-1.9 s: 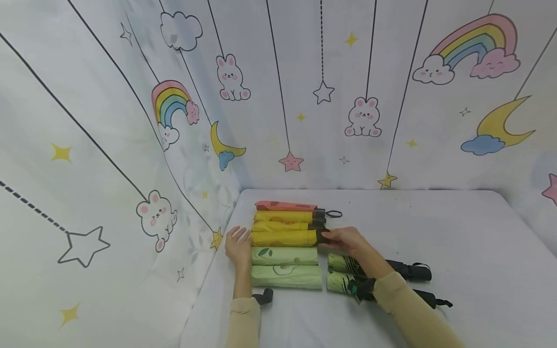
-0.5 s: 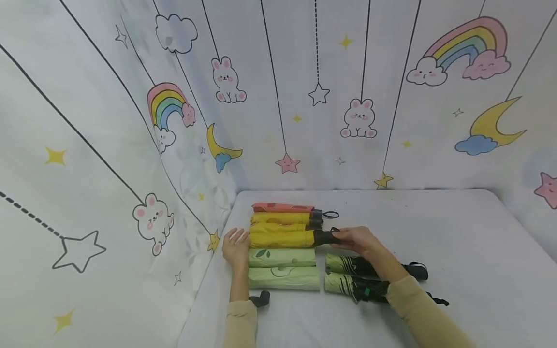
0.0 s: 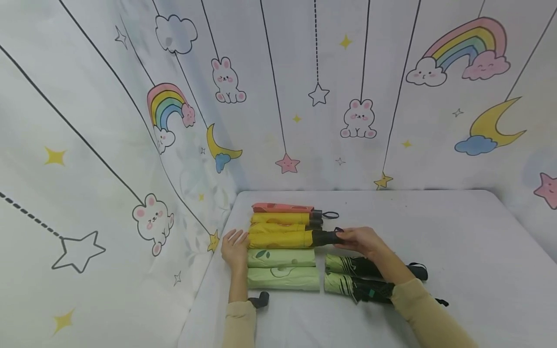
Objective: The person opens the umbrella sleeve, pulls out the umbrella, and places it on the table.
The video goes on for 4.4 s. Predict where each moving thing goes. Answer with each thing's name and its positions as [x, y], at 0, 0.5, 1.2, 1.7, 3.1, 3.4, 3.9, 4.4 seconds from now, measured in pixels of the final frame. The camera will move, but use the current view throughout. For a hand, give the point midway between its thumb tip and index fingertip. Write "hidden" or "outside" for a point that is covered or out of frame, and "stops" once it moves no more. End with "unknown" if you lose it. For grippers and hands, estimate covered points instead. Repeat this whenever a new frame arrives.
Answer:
dark umbrella with yellow tip: [327, 238] [330, 237] [334, 237] [336, 237] [339, 238] [340, 239] [345, 240] [348, 240]
right hand: [339, 235] [346, 235] [353, 235] [355, 235] [363, 237] [370, 237] [378, 238] [381, 238]

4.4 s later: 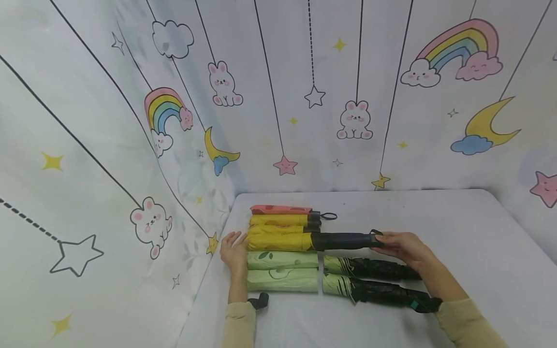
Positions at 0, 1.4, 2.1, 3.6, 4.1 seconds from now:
dark umbrella with yellow tip: [346, 241] [358, 241] [367, 247] stops
right hand: [378, 239] [397, 240] [408, 247] [391, 231] [366, 227]

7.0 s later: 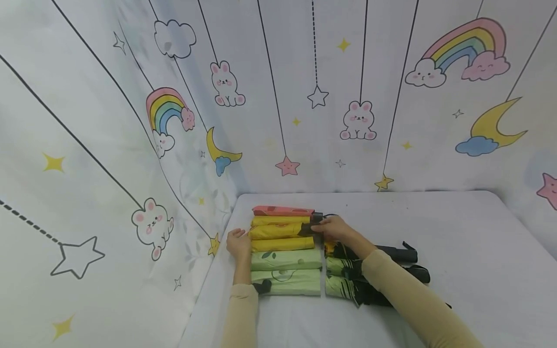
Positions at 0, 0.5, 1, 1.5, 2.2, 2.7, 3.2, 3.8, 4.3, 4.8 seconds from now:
dark umbrella with yellow tip: [308, 229] [307, 227] [308, 227] [313, 226] [319, 226] [322, 226] [325, 225] [332, 224] [337, 224] [347, 224]
right hand: [318, 227] [315, 222] [320, 222] [328, 221] [337, 222] [341, 221] [351, 220] [360, 219] [367, 220] [377, 221]

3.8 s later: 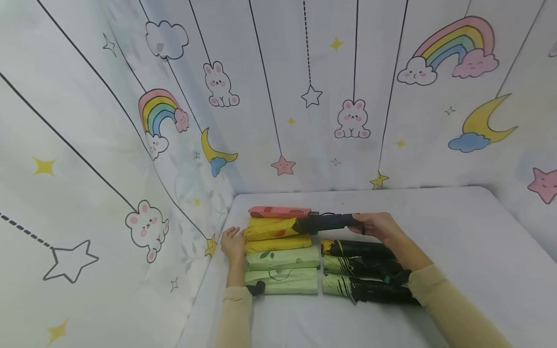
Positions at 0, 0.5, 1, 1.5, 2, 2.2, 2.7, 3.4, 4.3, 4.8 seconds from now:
dark umbrella with yellow tip: [328, 222] [333, 222] [342, 222] [353, 224] [357, 228] [359, 229] [362, 232] [362, 233] stops
right hand: [355, 218] [363, 218] [372, 219] [387, 222] [397, 225] [398, 227] [400, 229] [400, 231] [398, 231] [366, 221]

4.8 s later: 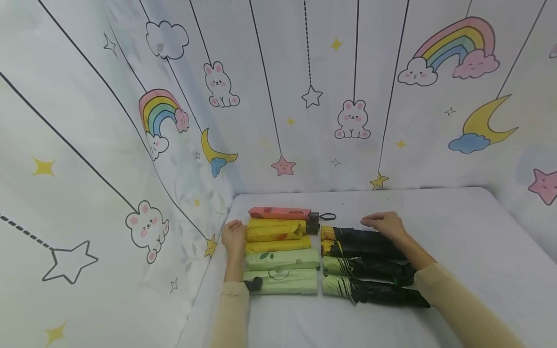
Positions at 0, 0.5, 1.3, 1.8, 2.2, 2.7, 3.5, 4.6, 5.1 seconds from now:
dark umbrella with yellow tip: [312, 227] [312, 227] [312, 226] [312, 226] [311, 224] [311, 217] [310, 215] [313, 215] [315, 214]
right hand: [366, 221] [336, 222] [316, 227] [314, 229] [313, 225] [311, 217] [314, 211] [324, 209] [328, 208]

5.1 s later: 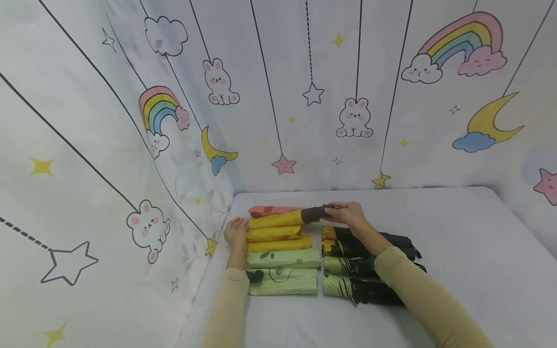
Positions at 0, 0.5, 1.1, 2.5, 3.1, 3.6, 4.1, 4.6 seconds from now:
dark umbrella with yellow tip: [316, 214] [318, 214] [322, 213] [329, 212] [333, 213] [336, 213] [340, 212] [348, 212]
right hand: [330, 207] [335, 206] [341, 206] [358, 205] [364, 206] [368, 205] [376, 205] [386, 206]

